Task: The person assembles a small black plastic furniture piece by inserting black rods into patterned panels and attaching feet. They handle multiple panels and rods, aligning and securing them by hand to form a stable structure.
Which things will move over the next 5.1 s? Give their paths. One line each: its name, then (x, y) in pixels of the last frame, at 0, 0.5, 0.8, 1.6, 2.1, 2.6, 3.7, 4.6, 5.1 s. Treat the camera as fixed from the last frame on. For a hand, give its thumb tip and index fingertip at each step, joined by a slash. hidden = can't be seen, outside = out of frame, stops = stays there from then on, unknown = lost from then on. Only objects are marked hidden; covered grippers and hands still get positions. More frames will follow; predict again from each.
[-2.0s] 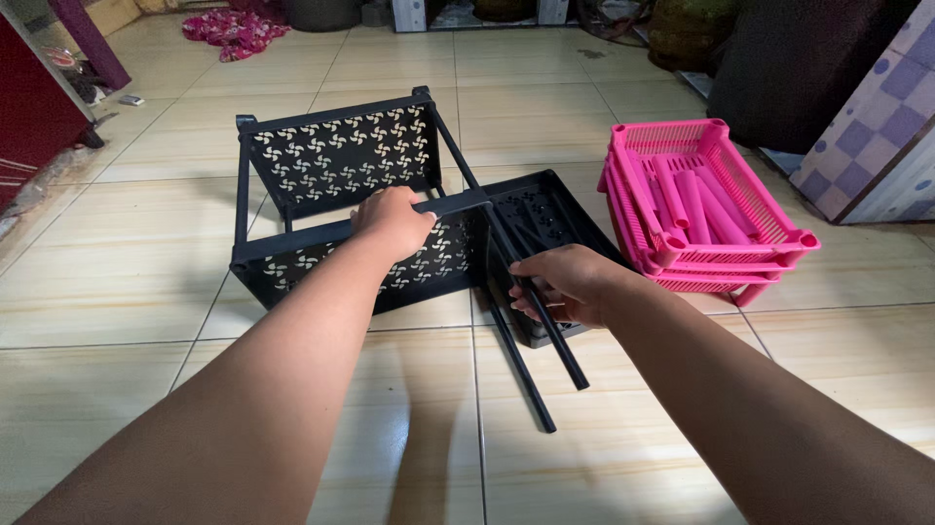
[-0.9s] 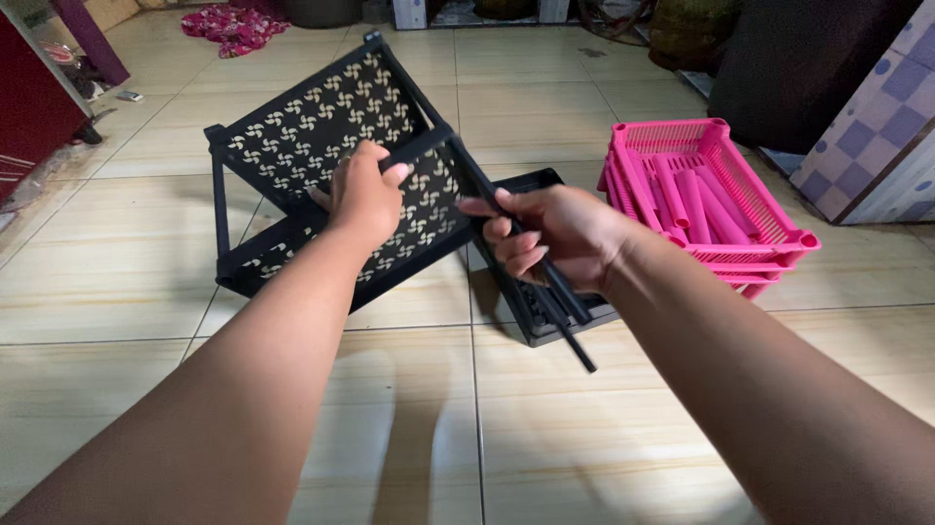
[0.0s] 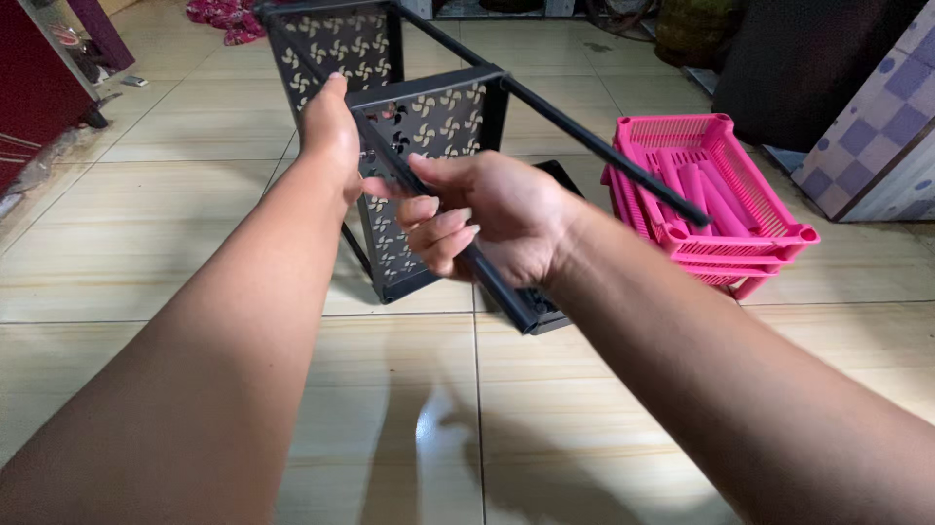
black plastic rack with patterned shelves: (402, 146) (402, 147) (403, 149) (396, 145) (395, 121) (400, 138) stops
black plastic rod: (438, 219) (439, 230) (445, 225) (433, 224) (459, 215) (455, 208) (431, 219) (439, 217) (422, 226)
black plastic rod: (602, 149) (602, 150) (600, 148) (589, 147) (595, 127) (584, 128) (557, 122) (569, 130) (574, 149)
left hand: (334, 75)/(373, 95) (341, 87)/(376, 101) (342, 87)/(384, 106) (338, 82)/(380, 97) (341, 69)/(380, 93) (349, 83)/(377, 108) (353, 82)/(376, 116) (343, 82)/(368, 110) (336, 87)/(361, 110)
right hand: (415, 160)/(369, 189) (409, 194)/(410, 223) (412, 197)/(412, 234) (410, 175)/(386, 206) (382, 131)/(388, 147) (371, 114)/(369, 134) (364, 114)/(371, 133) (373, 118)/(361, 148) (363, 124)/(346, 164)

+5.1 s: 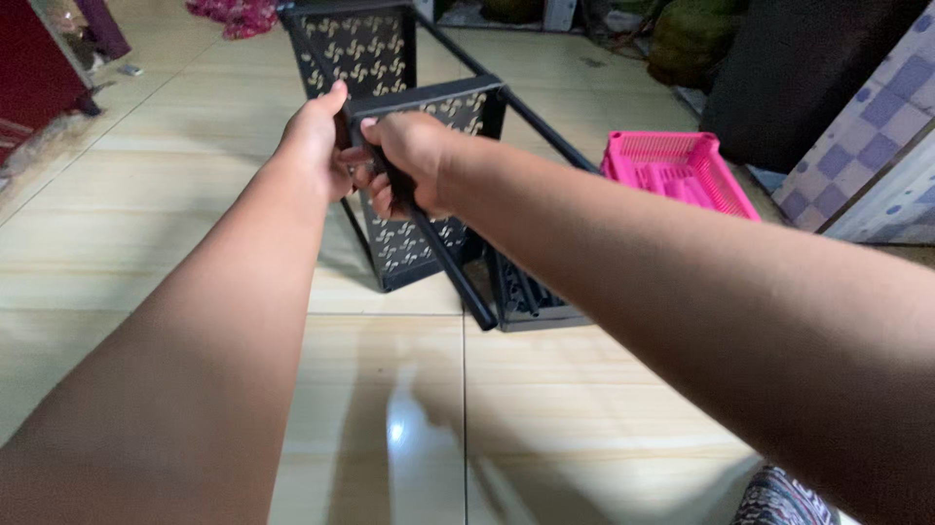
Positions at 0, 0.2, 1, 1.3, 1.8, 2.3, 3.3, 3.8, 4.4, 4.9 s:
black plastic rack with patterned shelves: (402, 139) (400, 137) (401, 129) (400, 125) (398, 124) (402, 123) (394, 119) (391, 120) (399, 127) (399, 132)
black plastic rod: (421, 223) (414, 220) (423, 237) (433, 240) (435, 235) (436, 240) (433, 248) (417, 262) (439, 257) (444, 255)
black plastic rod: (571, 153) (570, 152) (586, 171) (597, 167) (594, 162) (595, 164) (582, 175) (580, 189) (592, 181) (591, 181)
left hand: (340, 83)/(363, 107) (337, 79)/(355, 110) (341, 82)/(358, 115) (345, 75)/(361, 106) (340, 84)/(356, 105) (343, 87)/(369, 109) (349, 106)/(366, 128) (342, 110)/(354, 133) (354, 114)/(363, 131) (356, 116)/(368, 131)
right hand: (366, 120)/(348, 158) (367, 121)/(355, 151) (362, 128)/(344, 151) (358, 130)/(355, 164) (362, 114)/(342, 127) (373, 138)/(360, 175) (381, 153)/(352, 173) (349, 148)/(343, 173) (368, 147)/(357, 163) (393, 157)/(362, 175)

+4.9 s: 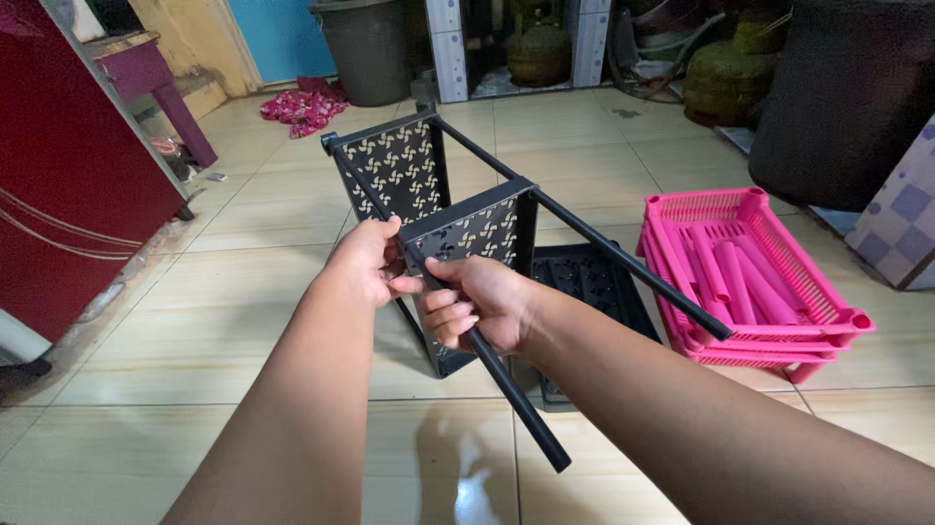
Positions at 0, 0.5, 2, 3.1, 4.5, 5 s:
black plastic rack with patterned shelves: (435, 230) (433, 231) (434, 227) (420, 231) (419, 225) (407, 228)
black plastic rod: (484, 350) (482, 345) (476, 332) (467, 370) (486, 342) (613, 346)
black plastic rod: (627, 261) (624, 256) (614, 246) (586, 256) (600, 242) (557, 268)
left hand: (396, 215)/(408, 227) (396, 216)/(408, 227) (389, 210)/(402, 215) (359, 210)/(376, 219) (372, 201)/(387, 210) (340, 209)/(349, 204)
right hand: (430, 258)/(402, 282) (419, 264)/(403, 300) (445, 269)/(416, 307) (396, 277)/(396, 303) (419, 283)/(426, 303) (590, 316)/(611, 289)

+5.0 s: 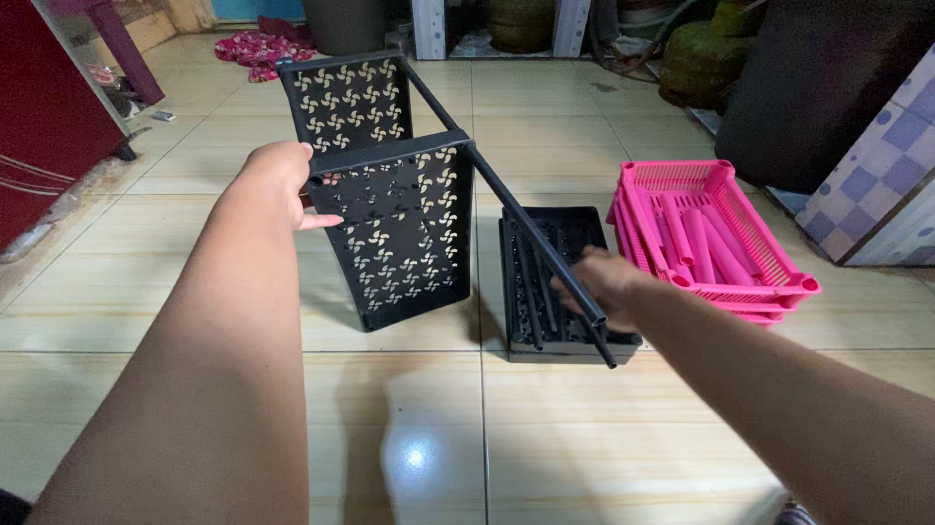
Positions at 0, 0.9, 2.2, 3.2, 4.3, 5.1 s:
black plastic rack with patterned shelves: (380, 178) (369, 180) (372, 179) (422, 169) stops
black plastic rod: (530, 230) (505, 248) (510, 245) (555, 247) stops
left hand: (309, 151)/(319, 147) (445, 152)/(446, 136) (445, 153)/(448, 141) (500, 147)/(503, 132) stops
right hand: (560, 279)/(581, 256) (515, 192)/(490, 165) (501, 208)/(466, 206) (532, 191)/(502, 201) (525, 187)/(523, 206) (527, 184)/(519, 207)

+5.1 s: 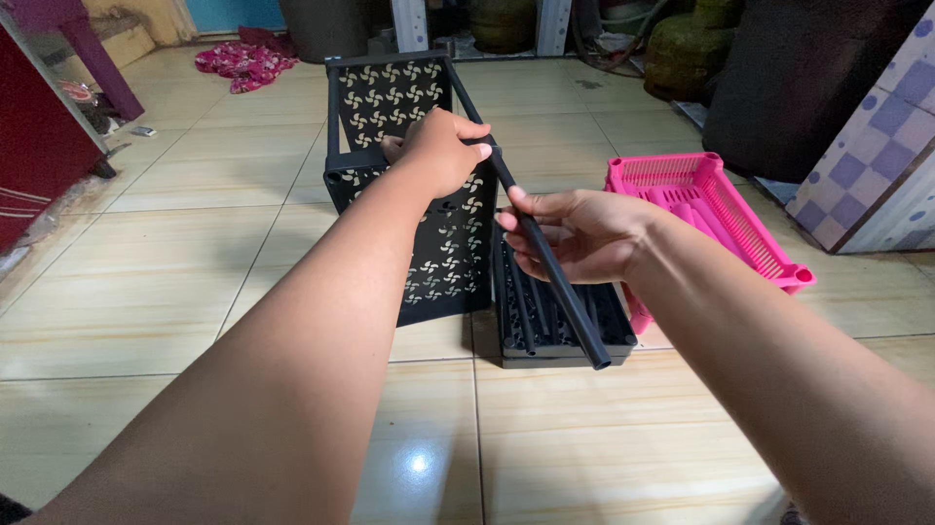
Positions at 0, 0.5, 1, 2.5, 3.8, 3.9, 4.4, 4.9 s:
right hand: (516, 187)/(509, 211) (525, 195)/(521, 206) (527, 190)/(505, 206) (519, 195)/(518, 207) (529, 204)/(508, 218) (525, 207)/(505, 215) (501, 212)/(507, 231) (526, 206)/(514, 219)

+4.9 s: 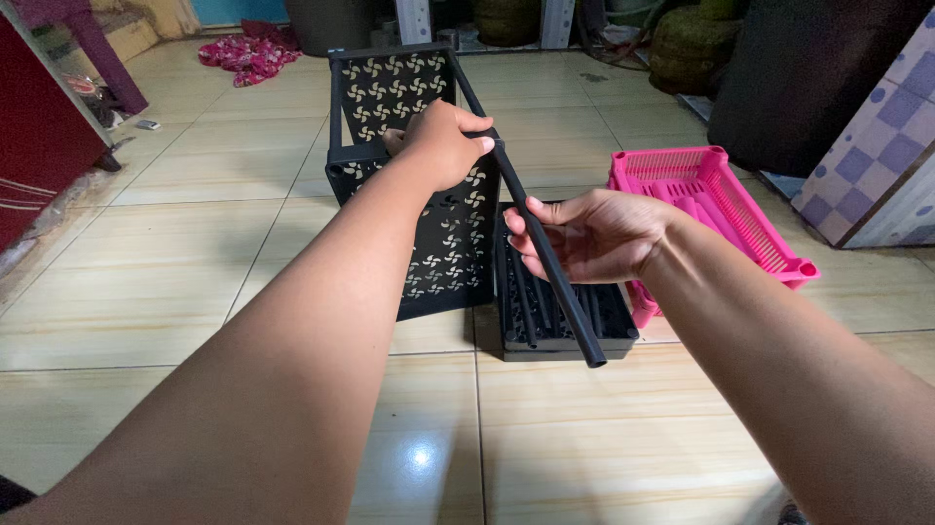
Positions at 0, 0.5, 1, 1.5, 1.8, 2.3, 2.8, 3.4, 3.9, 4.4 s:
black plastic rack with patterned shelves: (409, 172) (408, 172) (410, 174) (410, 173) (410, 172) (409, 171) (406, 171) (424, 210) stops
black plastic rod: (545, 249) (548, 251) (554, 254) (554, 259) (550, 262) (572, 313) (579, 306) stops
left hand: (490, 144)/(492, 131) (490, 144)/(491, 129) (491, 145)/(492, 130) (490, 146)/(492, 131) (493, 144)/(494, 127) (491, 143)/(492, 128) (485, 141)/(471, 121) (514, 142)/(490, 174) (507, 147)/(506, 162) (447, 99)/(440, 120)
right hand: (530, 199)/(518, 212) (537, 206)/(519, 225) (549, 224)/(545, 238) (551, 234)/(535, 245) (556, 251)/(546, 259) (565, 300)/(553, 312) (568, 257)/(574, 244) (517, 167)/(499, 199) (507, 165)/(502, 179) (512, 151)/(496, 170)

